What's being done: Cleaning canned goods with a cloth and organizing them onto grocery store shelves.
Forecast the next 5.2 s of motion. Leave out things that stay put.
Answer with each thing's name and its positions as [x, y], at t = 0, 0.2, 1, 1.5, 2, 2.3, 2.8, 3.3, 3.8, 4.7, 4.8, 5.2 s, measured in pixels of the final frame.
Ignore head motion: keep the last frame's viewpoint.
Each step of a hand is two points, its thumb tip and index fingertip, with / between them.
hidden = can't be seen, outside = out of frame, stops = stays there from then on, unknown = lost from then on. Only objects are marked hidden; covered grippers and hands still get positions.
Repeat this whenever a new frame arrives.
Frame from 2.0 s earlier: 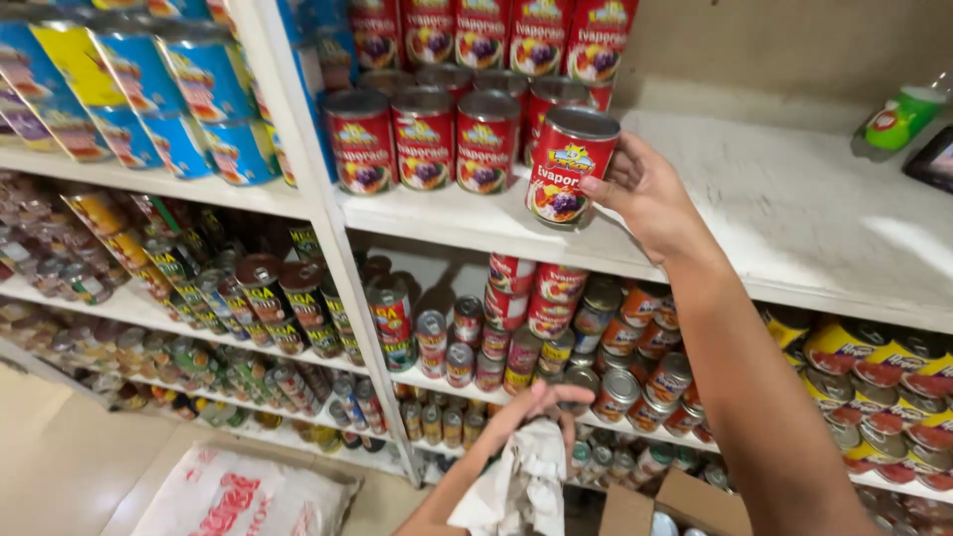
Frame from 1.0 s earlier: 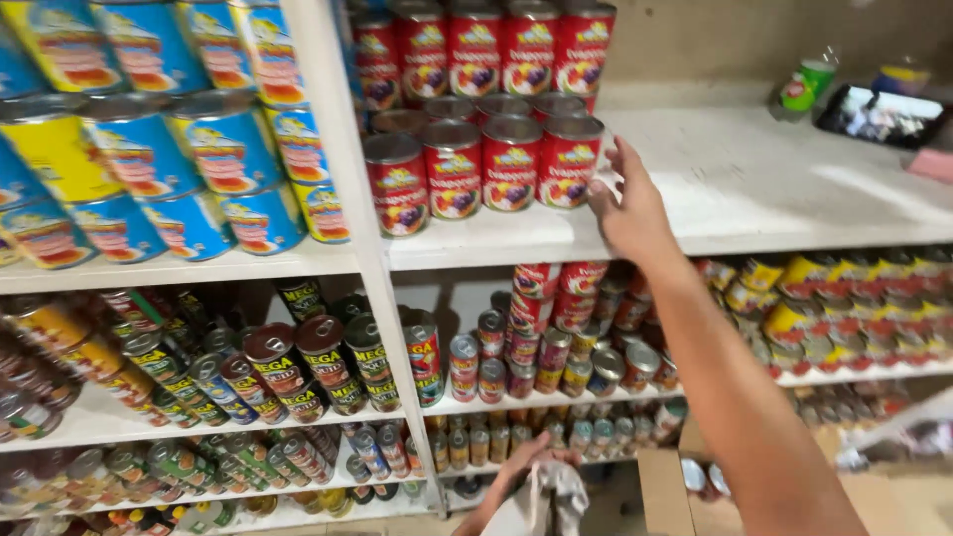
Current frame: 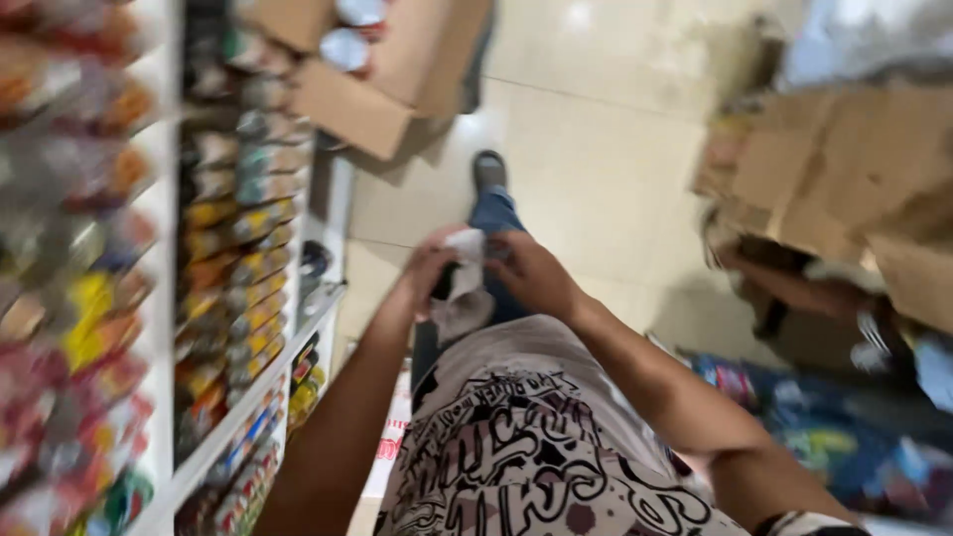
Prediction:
red evaporated milk can: [348, 54] [348, 54] [348, 54] [344, 76] [386, 73] [382, 84] [434, 175] [553, 354] [525, 437] [546, 439] [561, 425] [679, 387]
white cloth with dark green pad: [462, 286] [432, 256] [358, 192] [318, 157] [338, 146] [335, 152] [387, 237] [453, 332] [459, 379] [443, 374] [453, 363] [587, 364]
left hand: [461, 255]/[466, 224] [425, 219]/[431, 201] [327, 117]/[283, 91] [326, 115]/[287, 78] [360, 97]/[330, 79] [356, 98]/[301, 74] [397, 207]/[356, 162] [466, 281]/[457, 251] [466, 387]/[464, 344] [451, 360]/[455, 328] [469, 343]/[471, 315] [620, 380]/[604, 300]
right hand: [488, 265]/[490, 238] [522, 248]/[526, 222] [615, 289]/[618, 285] [633, 262]/[632, 257] [632, 280]/[630, 277] [619, 271]/[617, 266] [590, 268]/[590, 249] [475, 356]/[499, 272] [472, 377]/[476, 313] [460, 381]/[470, 308] [472, 370]/[491, 296] [567, 350]/[599, 277]

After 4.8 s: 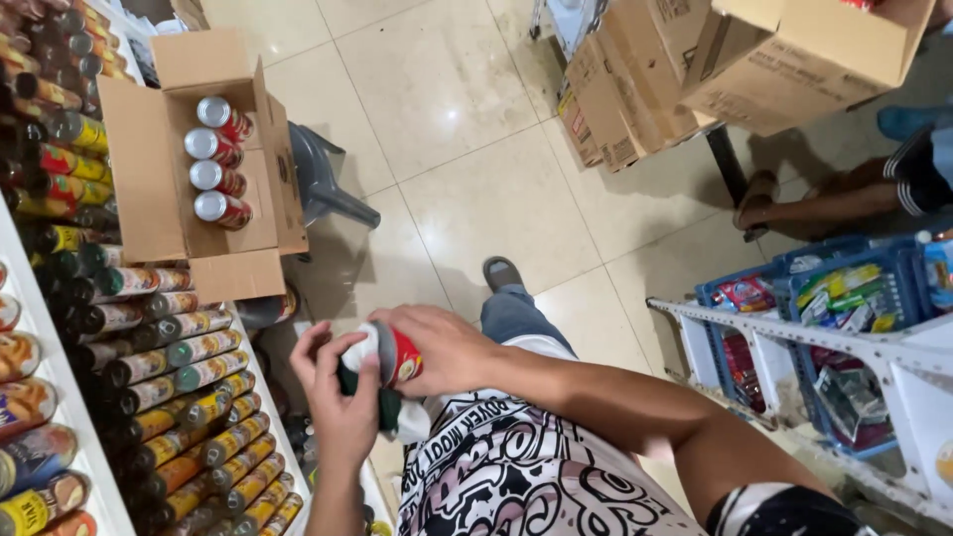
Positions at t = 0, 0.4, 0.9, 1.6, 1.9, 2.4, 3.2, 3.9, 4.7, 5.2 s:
red evaporated milk can: [393, 354] [477, 284] [519, 231] [678, 128] [711, 131] [673, 121] [461, 343] [471, 291] [506, 232] [465, 264]
white cloth with dark green pad: [374, 384] [459, 310] [515, 262] [514, 229] [493, 225] [478, 254] [438, 362] [461, 318] [496, 249] [451, 289]
left hand: [377, 359]/[366, 337] [494, 306]/[439, 254] [528, 255]/[518, 233] [512, 218]/[516, 202] [496, 217]/[496, 202] [480, 257]/[479, 229] [460, 360]/[446, 316] [469, 313]/[463, 264] [505, 242]/[492, 215] [446, 268]/[432, 248]
right hand: [405, 383]/[378, 313] [470, 317]/[449, 244] [529, 266]/[496, 200] [661, 156]/[678, 107] [695, 155]/[718, 102] [645, 158]/[678, 76] [454, 379]/[427, 303] [475, 326]/[446, 252] [511, 264]/[476, 196] [483, 290]/[429, 235]

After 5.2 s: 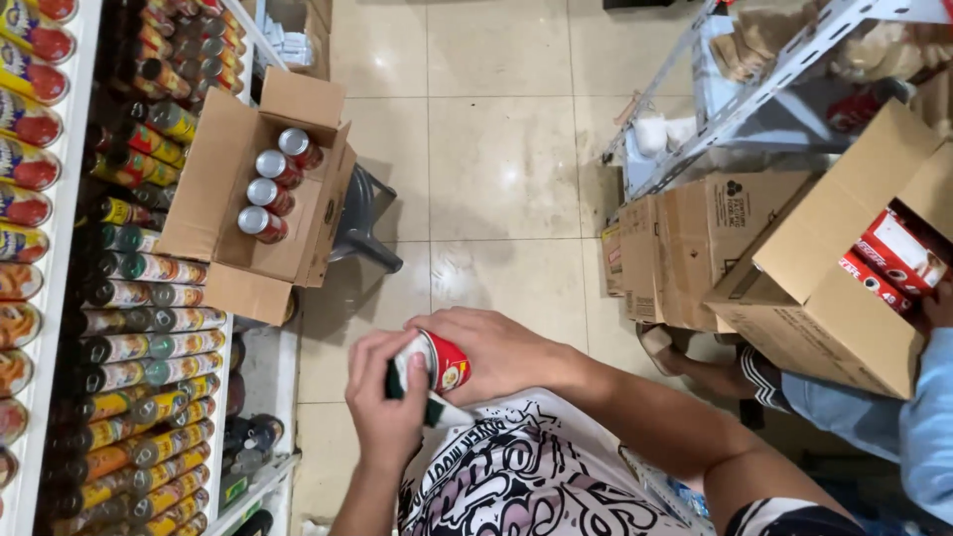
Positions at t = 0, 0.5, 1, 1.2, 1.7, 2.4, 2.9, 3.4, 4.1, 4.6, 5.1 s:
red evaporated milk can: [441, 362] [427, 369] [418, 400] [414, 419] [404, 445] [379, 392] [370, 329] [323, 324] [175, 506] outside [44, 520]
white cloth with dark green pad: [417, 384] [403, 394] [391, 441] [377, 442] [370, 473] [339, 463] [356, 388] [309, 384] outside outside outside
left hand: [420, 361]/[414, 339] [414, 384]/[416, 348] [399, 425]/[406, 385] [387, 423]/[373, 380] [384, 456]/[374, 431] [355, 445]/[351, 428] [370, 359]/[357, 341] [295, 404]/[256, 371] outside/[97, 520] outside outside
right hand: [448, 395]/[416, 323] [429, 404]/[401, 324] [414, 439]/[402, 356] [403, 455]/[396, 368] [400, 479]/[381, 397] [380, 447]/[346, 360] [389, 389]/[334, 303] [341, 391]/[285, 297] [175, 525]/[155, 438] outside [38, 535]/[33, 484]

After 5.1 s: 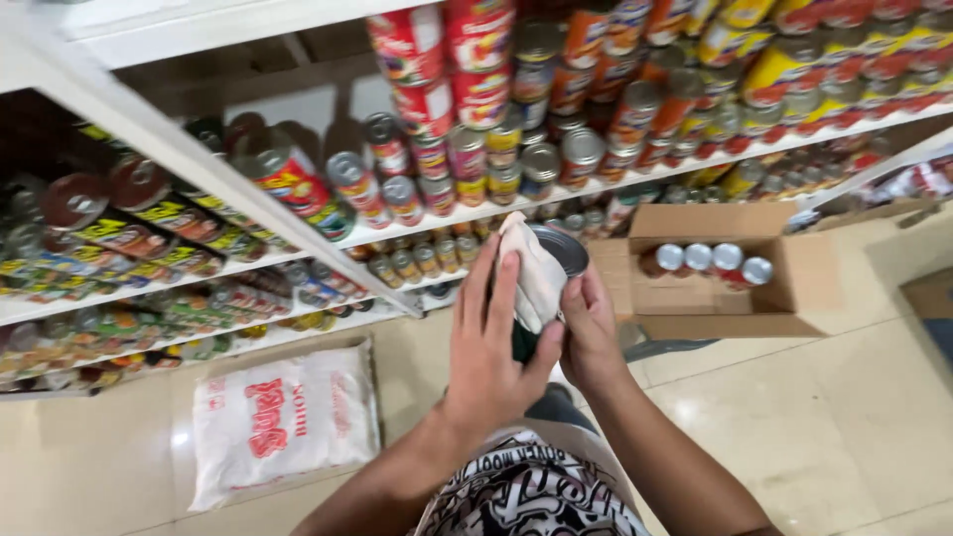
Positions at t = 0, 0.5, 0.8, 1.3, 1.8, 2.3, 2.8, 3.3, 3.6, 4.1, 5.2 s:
red evaporated milk can: [558, 262] [682, 252] [697, 301] [666, 264] [557, 338] [496, 287] [513, 274] [510, 307] [590, 267] [651, 288] [563, 253]
white cloth with dark green pad: [530, 286] [683, 305] [657, 316] [667, 305] [506, 337] [480, 319] [492, 333] [474, 308] [577, 319] [643, 308] [546, 305]
left hand: [563, 322]/[518, 253] [692, 315]/[644, 257] [638, 303]/[629, 260] [696, 334]/[630, 277] [475, 300]/[520, 306] [494, 341]/[438, 272] [491, 356]/[458, 279] [445, 300]/[472, 272] [570, 323]/[542, 267] [625, 295]/[611, 239] [547, 305]/[511, 247]
right hand: [574, 281]/[563, 234] [709, 255]/[673, 221] [729, 295]/[669, 249] [683, 274]/[651, 240] [573, 362]/[549, 276] [490, 316]/[495, 269] [527, 295]/[515, 252] [505, 342]/[522, 263] [600, 289]/[591, 244] [653, 312]/[637, 268] [581, 273]/[569, 228]

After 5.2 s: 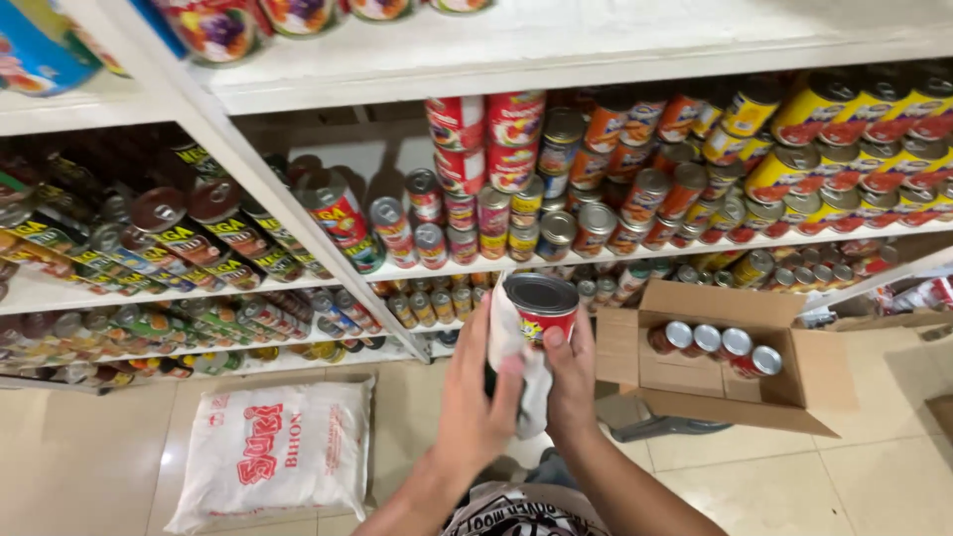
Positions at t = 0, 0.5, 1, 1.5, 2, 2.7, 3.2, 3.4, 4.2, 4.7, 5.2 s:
red evaporated milk can: [541, 313] [492, 314] [481, 317] [485, 341] [602, 310] [621, 348] [540, 342] [512, 329] [504, 303] [532, 310] [583, 271]
white cloth with dark green pad: [515, 360] [459, 343] [450, 335] [458, 324] [585, 343] [553, 359] [494, 331] [456, 327] [472, 303] [495, 291] [596, 329]
left hand: [516, 361]/[491, 301] [450, 327]/[450, 268] [435, 334]/[445, 285] [429, 302]/[463, 298] [563, 337]/[554, 284] [553, 361]/[546, 321] [503, 353]/[488, 291] [489, 362]/[463, 292] [484, 330]/[464, 270] [479, 265]/[507, 240] [615, 348]/[579, 295]
right hand: [553, 334]/[550, 289] [513, 329]/[501, 293] [457, 341]/[503, 285] [504, 349]/[496, 302] [635, 330]/[619, 284] [626, 402]/[613, 300] [585, 357]/[559, 293] [490, 370]/[536, 280] [539, 287]/[507, 271] [572, 304]/[549, 251] [621, 252]/[570, 254]

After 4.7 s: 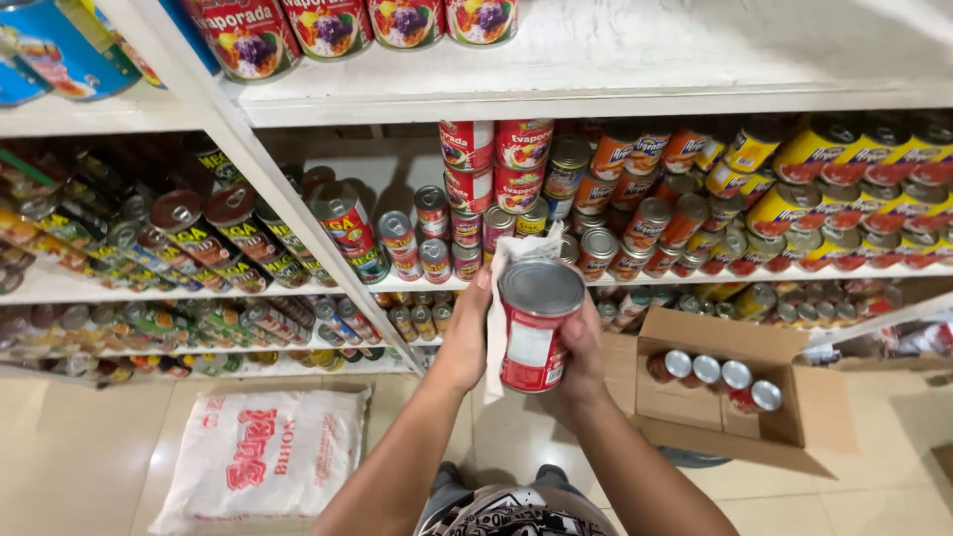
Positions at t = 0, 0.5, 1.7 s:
red evaporated milk can: [538, 325] [589, 288] [490, 286]
white cloth with dark green pad: [502, 305] [600, 345] [459, 355]
left hand: [487, 279]/[515, 256] [618, 365]/[583, 312] [417, 295]/[464, 298]
right hand: [577, 320]/[556, 267] [628, 270]/[577, 271] [490, 329]/[514, 242]

